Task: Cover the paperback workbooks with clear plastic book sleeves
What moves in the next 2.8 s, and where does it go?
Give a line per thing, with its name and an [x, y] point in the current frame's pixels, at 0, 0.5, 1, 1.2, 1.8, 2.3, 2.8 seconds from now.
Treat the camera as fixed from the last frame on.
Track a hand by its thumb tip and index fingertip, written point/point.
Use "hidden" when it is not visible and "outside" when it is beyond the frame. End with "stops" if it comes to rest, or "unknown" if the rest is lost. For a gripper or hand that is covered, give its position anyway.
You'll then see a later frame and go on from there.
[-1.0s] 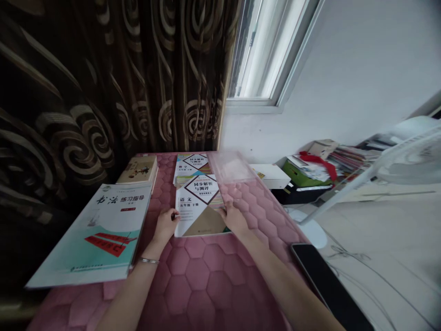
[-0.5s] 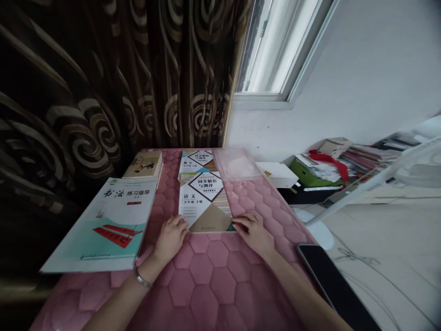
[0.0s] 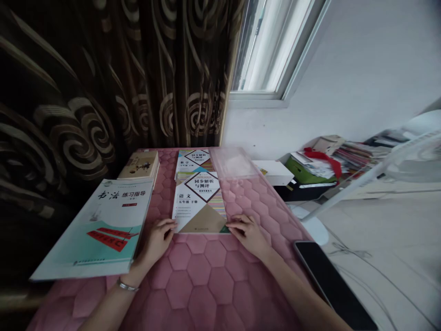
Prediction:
left hand: [171, 229]/[178, 226] [169, 236]/[175, 224] [185, 238]/[191, 229] [194, 235]/[200, 229] [173, 233]/[179, 231] [170, 233]/[177, 223] [189, 237]/[195, 228]
right hand: [232, 226]/[226, 226] [227, 237]/[220, 230] [219, 237]/[214, 229] [200, 236]/[199, 229] [231, 231]/[226, 227] [231, 231]/[225, 228] [207, 238]/[204, 229]

